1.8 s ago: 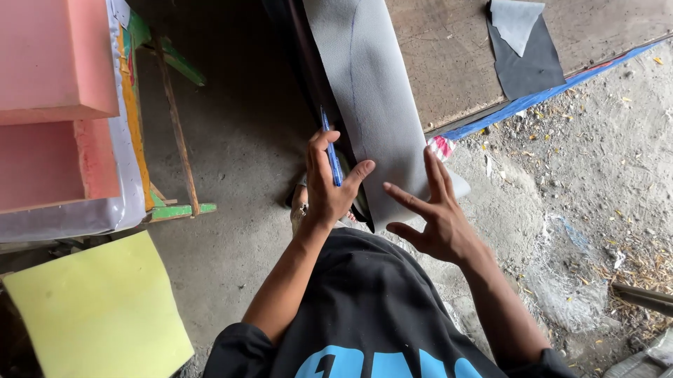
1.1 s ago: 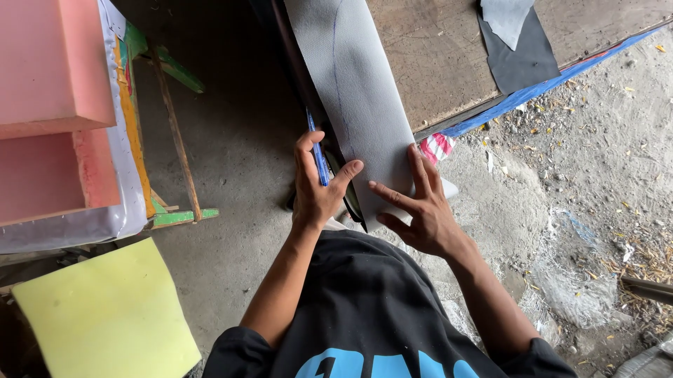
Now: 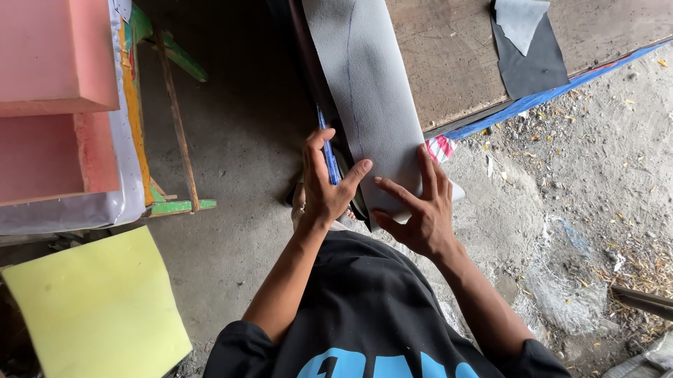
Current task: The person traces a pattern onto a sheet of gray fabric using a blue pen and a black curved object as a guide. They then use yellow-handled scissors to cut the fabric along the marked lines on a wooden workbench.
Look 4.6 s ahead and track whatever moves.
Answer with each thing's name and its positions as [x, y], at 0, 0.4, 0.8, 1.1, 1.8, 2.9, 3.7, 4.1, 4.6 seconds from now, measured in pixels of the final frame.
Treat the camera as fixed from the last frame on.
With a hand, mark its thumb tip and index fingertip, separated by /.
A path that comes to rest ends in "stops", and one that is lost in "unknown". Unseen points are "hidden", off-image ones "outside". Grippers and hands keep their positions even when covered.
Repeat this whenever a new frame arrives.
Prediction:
blue pen: [329, 153] [326, 157] [332, 223] [334, 220] [333, 210] [332, 187] [314, 189] [350, 243] [336, 269]
long gray fabric sheet with pen line: [373, 94] [375, 94] [376, 96] [375, 93] [376, 92] [378, 87] [380, 98] [380, 112] [388, 139]
left hand: [371, 162]/[331, 133] [352, 165]/[335, 144] [353, 224]/[359, 220] [355, 216]/[358, 217] [352, 206]/[357, 205] [345, 181]/[354, 179] [322, 187]/[332, 176] [375, 237]/[361, 232] [347, 265]/[343, 265]
right hand: [378, 211]/[379, 179] [379, 207]/[381, 177] [379, 208]/[382, 176] [377, 209]/[381, 177] [379, 208]/[382, 177] [378, 209]/[382, 177] [378, 208]/[381, 177] [394, 217]/[380, 180] [382, 235]/[383, 177]

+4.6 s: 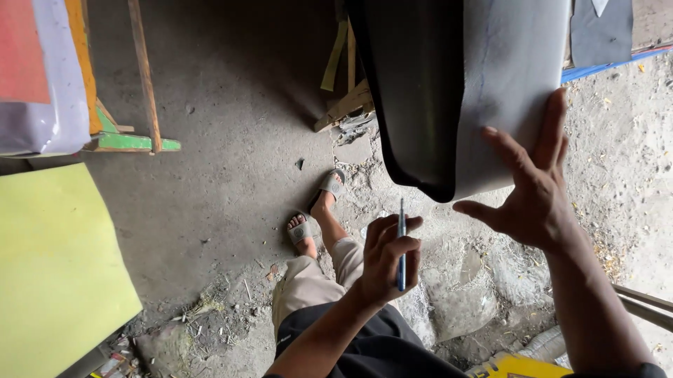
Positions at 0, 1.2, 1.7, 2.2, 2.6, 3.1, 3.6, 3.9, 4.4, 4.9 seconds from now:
blue pen: [402, 248] [368, 207] [379, 215] [354, 229] [362, 229] [365, 232] [371, 212] [383, 207] [386, 221] [356, 230]
long gray fabric sheet with pen line: [510, 73] [472, 158] [464, 165] [457, 172] [441, 178] [440, 178] [441, 174] [432, 194] [431, 204] [447, 174]
left hand: [416, 243]/[415, 245] [381, 213]/[390, 207] [391, 216]/[392, 215] [365, 233]/[375, 221] [380, 228]/[382, 224] [384, 230]/[388, 225] [391, 210]/[395, 207] [405, 210]/[401, 209] [397, 227]/[412, 222] [382, 240]/[394, 234]
right hand: [457, 208]/[489, 129] [438, 211]/[470, 136] unknown

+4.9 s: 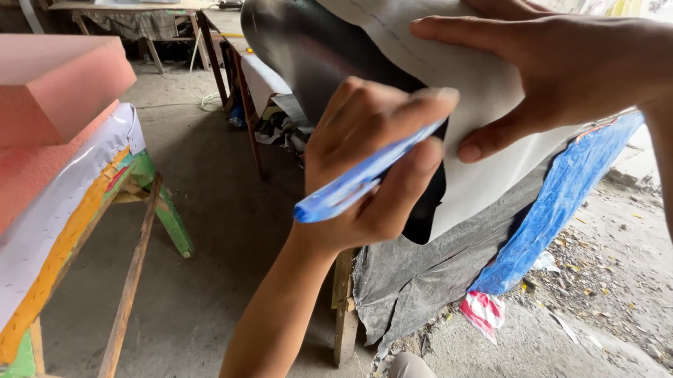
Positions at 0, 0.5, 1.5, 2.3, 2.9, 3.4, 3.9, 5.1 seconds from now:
blue pen: [363, 176] [376, 237] [396, 229] [394, 216] [393, 233] [389, 217] [390, 210] [394, 135]
long gray fabric sheet with pen line: [478, 84] [458, 89] [458, 86] [454, 83] [455, 83] [463, 91] [464, 92] [483, 108]
left hand: [434, 147]/[446, 112] [428, 205]/[427, 202] [443, 188]/[446, 186] [443, 178]/[443, 176] [441, 196]/[446, 194] [439, 180]/[442, 180] [444, 168]/[448, 167] [426, 109]/[425, 86]
right hand: [469, 160]/[418, 25] [445, 171]/[407, 29] [436, 152]/[412, 31] [429, 144]/[409, 32] [430, 144]/[411, 30] [460, 187]/[410, 27] [461, 184]/[414, 28] [472, 39]/[422, 22]

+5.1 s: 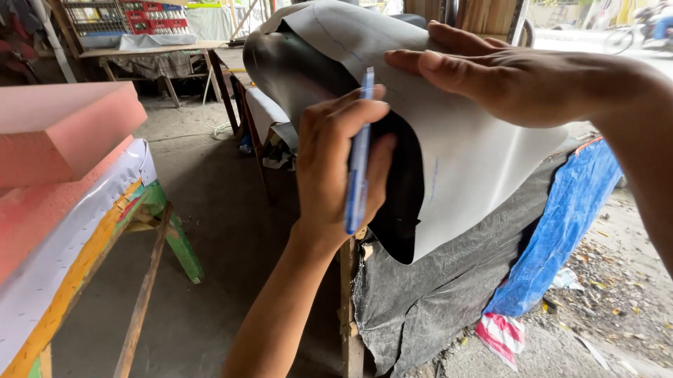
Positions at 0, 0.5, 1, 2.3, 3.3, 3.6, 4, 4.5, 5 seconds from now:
blue pen: [360, 155] [381, 141] [344, 84] [325, 98] [340, 138] [344, 144] [352, 158] [369, 273] [370, 263]
long gray fabric sheet with pen line: [452, 126] [499, 134] [492, 134] [450, 141] [448, 150] [447, 150] [442, 149] [442, 154] [436, 153]
left hand: [389, 130]/[383, 110] [393, 102]/[395, 100] [382, 83]/[388, 51] [385, 90]/[383, 106] [403, 131]/[402, 143] [408, 140]/[403, 154] [422, 167]/[415, 174] [409, 237]/[414, 230] [406, 229]/[411, 225]
right hand: [429, 65]/[392, 51] [480, 93]/[455, 83] [453, 98]/[409, 63] [448, 109]/[406, 82] [413, 106]/[378, 65] [412, 108]/[376, 68] [415, 109]/[379, 68] [395, 107]/[367, 61] [393, 107]/[365, 61]

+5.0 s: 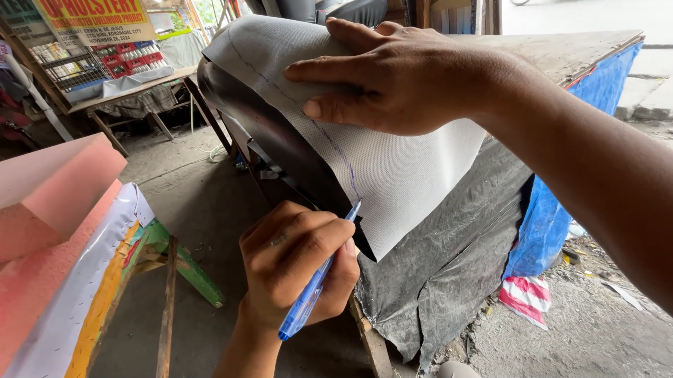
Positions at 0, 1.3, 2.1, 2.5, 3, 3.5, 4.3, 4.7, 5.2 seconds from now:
blue pen: [316, 278] [324, 286] [361, 304] [362, 295] [358, 299] [342, 308] [337, 290] [330, 283] [319, 277]
long gray fabric sheet with pen line: [379, 147] [389, 143] [388, 142] [390, 142] [390, 144] [396, 143] [388, 149] stops
left hand: [347, 236]/[352, 231] [355, 251]/[363, 247] [369, 265]/[379, 257] [368, 256]/[380, 249] [370, 258]/[378, 252] [356, 267]/[366, 263] [360, 251]/[367, 246] [357, 246]/[365, 239] [348, 233]/[353, 225]
right hand: [319, 113]/[287, 72] [335, 109]/[299, 69] [330, 107]/[297, 68] [329, 108]/[296, 68] [330, 107]/[297, 68] [336, 104]/[301, 66] [322, 114]/[292, 73] stops

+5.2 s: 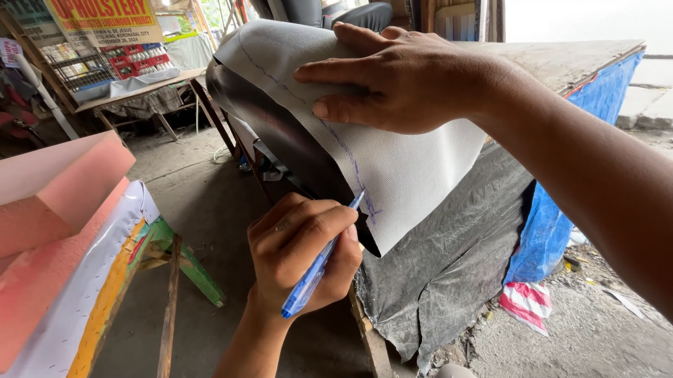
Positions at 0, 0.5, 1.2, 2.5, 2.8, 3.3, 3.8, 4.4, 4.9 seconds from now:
blue pen: [319, 262] [287, 274] [181, 200] [166, 85] [288, 64] [317, 73] [242, 83] [233, 80] [251, 76]
long gray fabric sheet with pen line: [384, 145] [379, 145] [279, 11] [396, 72] [583, 102] [449, 72] [377, 56] [323, 57] [300, 78]
black motorcycle seat: [284, 136] [284, 136] [284, 136] [284, 136] [366, 82] [358, 81] [324, 34] stops
left hand: [347, 221]/[351, 214] [317, 242]/[322, 227] [210, 178]/[226, 180] [202, 75]/[182, 69] [298, 58]/[294, 56] [323, 65]/[325, 66] [247, 84]/[246, 77] [237, 85]/[238, 78] [247, 86]/[248, 79]
right hand: [328, 115]/[297, 74] [331, 114]/[298, 77] [348, 75]/[321, 36] [508, 58]/[510, 91] [635, 74]/[621, 97] unknown

